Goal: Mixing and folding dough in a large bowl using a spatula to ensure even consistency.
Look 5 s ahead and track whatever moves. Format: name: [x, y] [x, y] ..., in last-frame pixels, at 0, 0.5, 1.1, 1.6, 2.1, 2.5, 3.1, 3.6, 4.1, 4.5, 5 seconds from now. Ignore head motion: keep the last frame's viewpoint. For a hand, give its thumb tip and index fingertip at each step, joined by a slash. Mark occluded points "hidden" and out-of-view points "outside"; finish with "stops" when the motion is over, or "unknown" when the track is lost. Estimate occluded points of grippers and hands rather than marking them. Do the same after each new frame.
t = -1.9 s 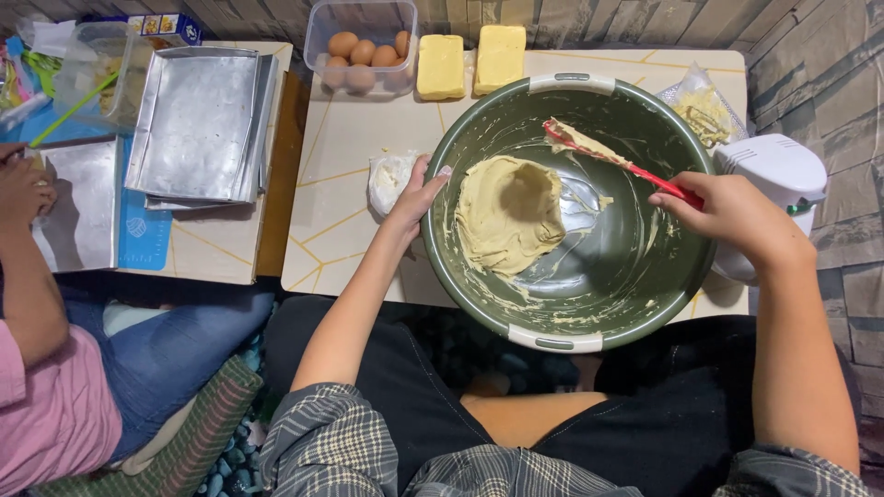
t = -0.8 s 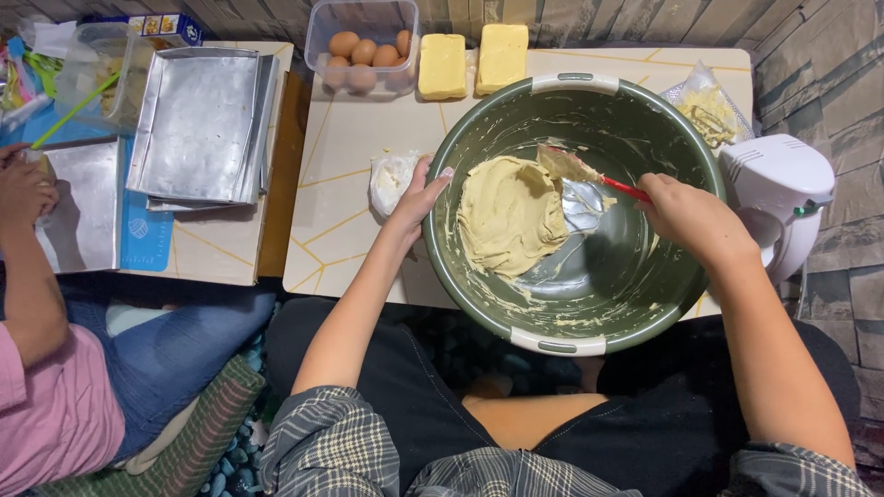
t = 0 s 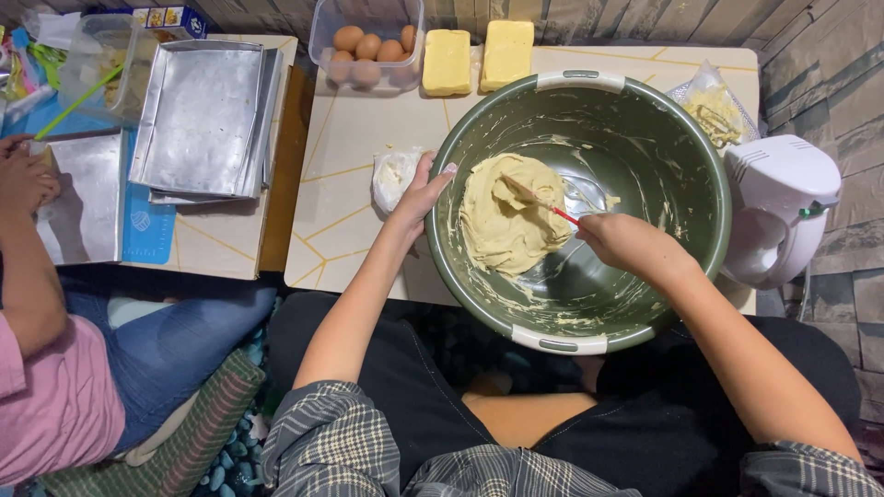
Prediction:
red spatula: [566, 217] [566, 239] [585, 213] [559, 222] [543, 250] [569, 251] [544, 270] [526, 265] [525, 254] [522, 242] [546, 257]
right hand: [581, 236]/[582, 234] [592, 257]/[589, 250] [597, 237]/[595, 227] [570, 250]/[570, 230] [562, 278]/[554, 250] [607, 277]/[584, 249] [570, 290]/[564, 277] [549, 286]/[546, 270] [549, 266]/[544, 254] [546, 260]/[537, 246] [572, 270]/[560, 260]

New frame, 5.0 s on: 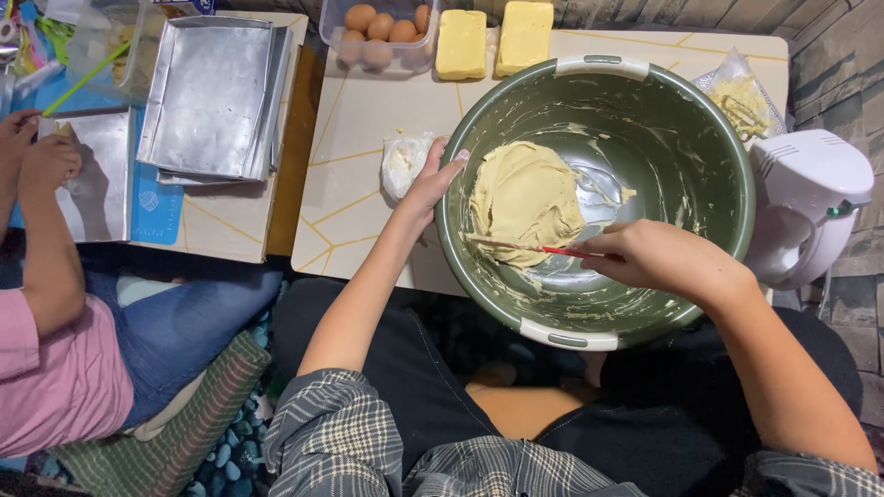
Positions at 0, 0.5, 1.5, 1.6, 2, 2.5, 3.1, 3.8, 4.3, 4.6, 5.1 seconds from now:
red spatula: [557, 250] [546, 248] [553, 191] [555, 190] [568, 177] [592, 189] [576, 236] [595, 252] [610, 252] [641, 224] [661, 199]
right hand: [583, 264]/[571, 254] [563, 261]/[552, 252] [569, 210]/[556, 191] [573, 207]/[558, 188] [580, 194]/[571, 177] [610, 204]/[602, 194] [585, 240]/[578, 248] [610, 273]/[609, 269] [627, 257]/[604, 283] [654, 235]/[660, 261] [676, 218]/[677, 230]

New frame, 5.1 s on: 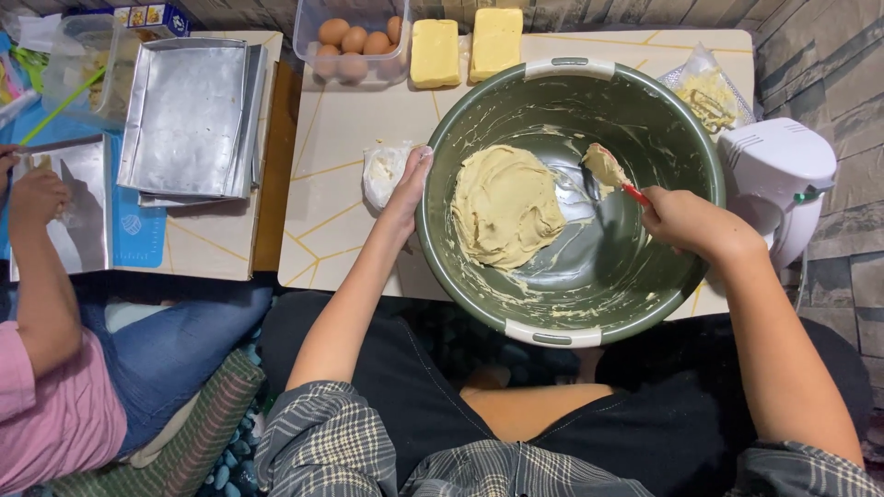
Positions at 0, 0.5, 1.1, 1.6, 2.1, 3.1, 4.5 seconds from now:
red spatula: [634, 193] [612, 175] [564, 168] [537, 174] [513, 204] [574, 270] [635, 205]
right hand: [649, 211]/[651, 223] [634, 197]/[625, 194] [582, 198]/[574, 171] [564, 199]/[550, 171] [543, 233]/[522, 206] [597, 291]/[588, 267] [635, 218]/[636, 215]

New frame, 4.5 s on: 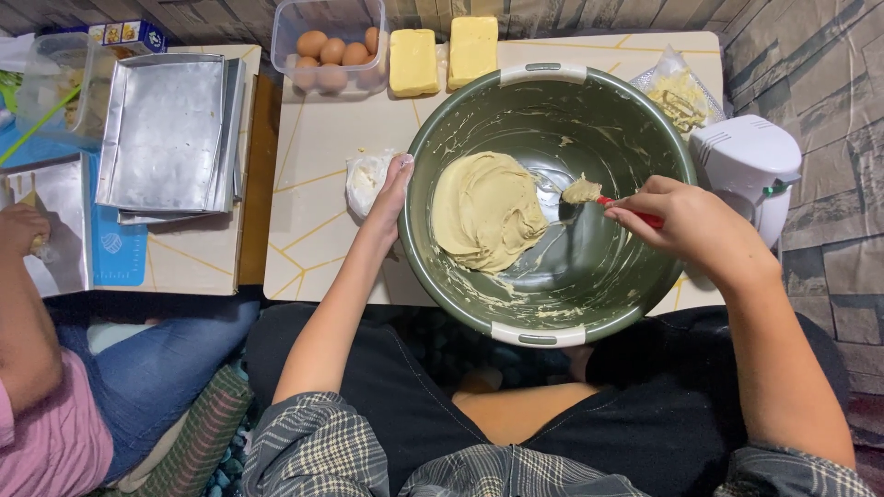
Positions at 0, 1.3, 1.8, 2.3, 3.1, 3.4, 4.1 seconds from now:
red spatula: [615, 206] [609, 215] [569, 232] [548, 273] [507, 259] [500, 237] [520, 211]
right hand: [616, 218]/[616, 215] [609, 149]/[614, 202] [580, 210]/[587, 219] [577, 287]/[578, 271] [535, 269]/[541, 262] [531, 250]/[541, 247] [543, 217]/[541, 219]

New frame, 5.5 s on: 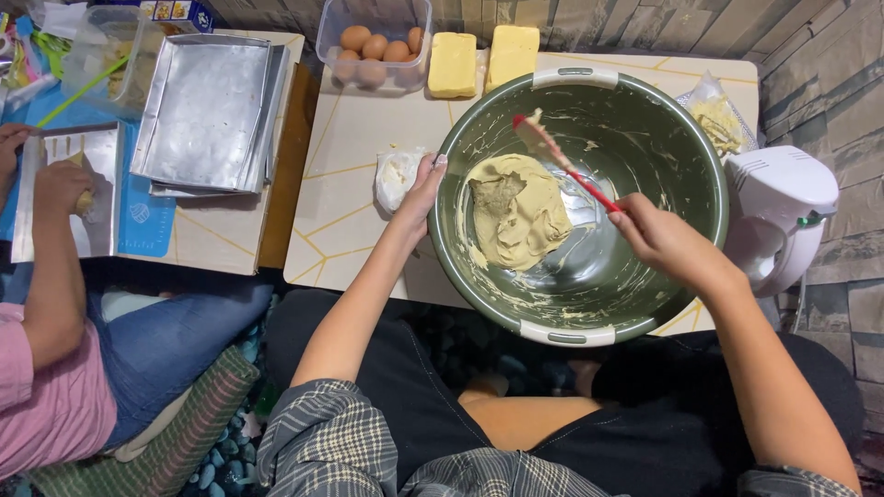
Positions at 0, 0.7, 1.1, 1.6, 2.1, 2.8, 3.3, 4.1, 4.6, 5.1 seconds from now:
red spatula: [586, 185] [557, 209] [599, 189] [622, 184] [627, 186] [576, 168] [556, 172] [539, 187] [533, 208] [537, 231]
right hand: [613, 218]/[622, 227] [591, 236]/[571, 209] [634, 221]/[615, 187] [667, 203]/[660, 201] [665, 207]/[650, 186] [605, 169]/[603, 173] [590, 178]/[583, 175] [572, 194]/[566, 187] [562, 211]/[552, 203] [567, 236]/[557, 226]

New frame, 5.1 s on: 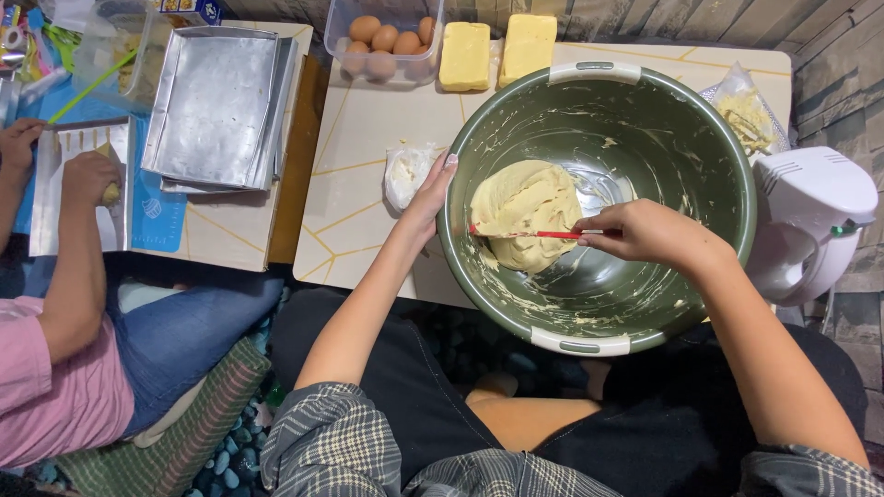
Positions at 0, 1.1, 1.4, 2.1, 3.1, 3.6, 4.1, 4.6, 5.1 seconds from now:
red spatula: [552, 235] [577, 287] [554, 271] [540, 226] [578, 207] [619, 227] [617, 273] [612, 290] [636, 308]
right hand: [584, 241]/[573, 230] [617, 302]/[609, 288] [589, 291]/[594, 283] [564, 251]/[580, 244] [609, 211]/[595, 206] [663, 244]/[645, 234] [657, 293]/[667, 282] [645, 304]/[650, 302] [660, 331]/[682, 330]

